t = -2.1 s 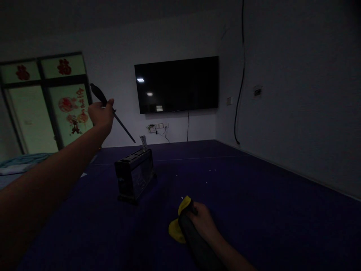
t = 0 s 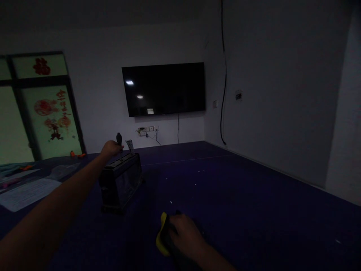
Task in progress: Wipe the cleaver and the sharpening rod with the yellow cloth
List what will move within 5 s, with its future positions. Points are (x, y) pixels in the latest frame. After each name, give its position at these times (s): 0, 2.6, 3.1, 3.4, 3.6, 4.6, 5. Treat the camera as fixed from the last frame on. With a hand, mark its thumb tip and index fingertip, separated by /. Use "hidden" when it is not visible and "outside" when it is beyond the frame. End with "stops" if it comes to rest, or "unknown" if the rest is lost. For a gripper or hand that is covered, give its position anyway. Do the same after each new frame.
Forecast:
black-handled sharpening rod: (119, 142) (122, 149) (123, 150) (126, 148) (135, 145) (216, 134) (215, 139)
black knife block with cleaver: (121, 181) (122, 179) (123, 179) (127, 177) (135, 172) (221, 170) (220, 174)
left hand: (126, 147)/(120, 152) (129, 195)/(112, 196) unknown
right hand: (172, 231)/(167, 233) (171, 207)/(167, 197) (103, 196)/(137, 170) (118, 183)/(141, 165) (129, 175)/(150, 159) (219, 167)/(244, 152) (221, 170)/(243, 157)

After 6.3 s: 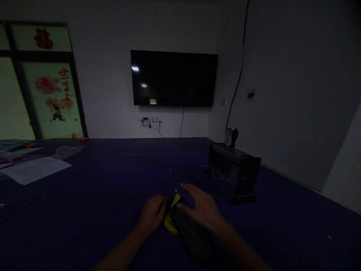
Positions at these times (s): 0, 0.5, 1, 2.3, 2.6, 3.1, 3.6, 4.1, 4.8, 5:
yellow and gray cloth: (187, 227) (219, 202) (229, 209) stops
left hand: (165, 202)/(170, 202) (165, 203)/(170, 203) (172, 214)/(168, 221) (170, 214)/(174, 214) (171, 214)/(173, 216) (172, 215)/(176, 217) (172, 216)/(174, 219) (172, 216)/(175, 218) stops
right hand: (182, 204)/(181, 185) (222, 186)/(211, 178) (187, 198)/(179, 193) (177, 212)/(173, 217) (177, 212)/(173, 217) (178, 213)/(173, 217) (178, 213)/(176, 220) stops

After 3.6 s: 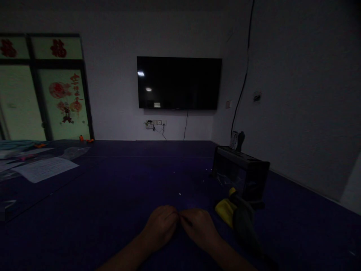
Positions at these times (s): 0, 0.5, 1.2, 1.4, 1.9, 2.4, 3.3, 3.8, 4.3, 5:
left hand: (176, 220)/(178, 223) (176, 220)/(180, 222) (176, 220)/(181, 221) (175, 220)/(180, 221) (176, 221)/(178, 224) (174, 221)/(177, 225) (174, 225)/(175, 228) stops
right hand: (183, 217)/(180, 224) (183, 218)/(180, 224) (183, 218)/(181, 225) (182, 218)/(182, 226) (182, 221)/(181, 228) (179, 219)/(180, 228) (181, 224)/(182, 229) stops

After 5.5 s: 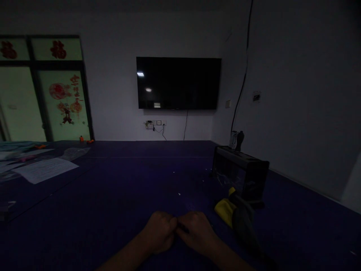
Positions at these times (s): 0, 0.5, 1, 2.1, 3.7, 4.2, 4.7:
black-handled sharpening rod: (240, 140) (240, 140) (240, 140) (240, 140) hidden (240, 140) (243, 128)
black knife block with cleaver: (240, 175) (240, 175) (240, 175) (240, 175) hidden (240, 173) (240, 162)
left hand: (171, 233)/(173, 233) (171, 234)/(173, 234) (171, 236)/(173, 234) (171, 233)/(172, 232) (176, 223)/(172, 229) stops

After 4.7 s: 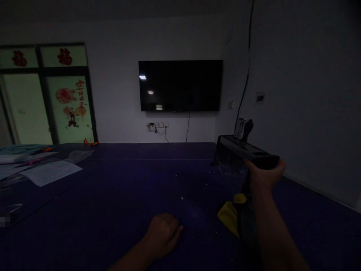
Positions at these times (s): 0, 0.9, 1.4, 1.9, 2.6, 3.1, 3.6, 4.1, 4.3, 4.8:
black-handled sharpening rod: (247, 130) (186, 123) (162, 121) (147, 128) (134, 135) (142, 139) (140, 140) stops
black knife block with cleaver: (244, 166) (184, 158) (163, 154) (148, 160) (133, 165) (138, 167) (136, 168) (135, 170) stops
left hand: (179, 228)/(176, 233) (202, 190)/(190, 170) unknown
right hand: (243, 158)/(275, 156) (182, 155)/(208, 151) (152, 153)/(179, 149) (142, 177)/(163, 159) (169, 229)/(174, 239) (170, 228)/(175, 238) (170, 228)/(175, 239) (170, 228)/(175, 238) (173, 222)/(177, 231) (227, 198)/(230, 183)

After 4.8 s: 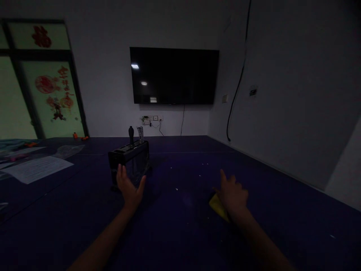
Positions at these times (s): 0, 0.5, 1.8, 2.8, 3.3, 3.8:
yellow and gray cloth: (226, 209) (187, 190) (180, 227) (187, 233) (190, 228) (187, 227)
left hand: (145, 177)/(125, 165) (176, 209)/(165, 187) (161, 199)/(163, 193) (175, 210)/(171, 198) (164, 196)/(166, 193) (163, 198)/(160, 192)
right hand: (219, 187)/(221, 174) (204, 176)/(203, 165) (187, 195)/(181, 197) (183, 193)/(181, 201) (191, 186)/(179, 198) unknown

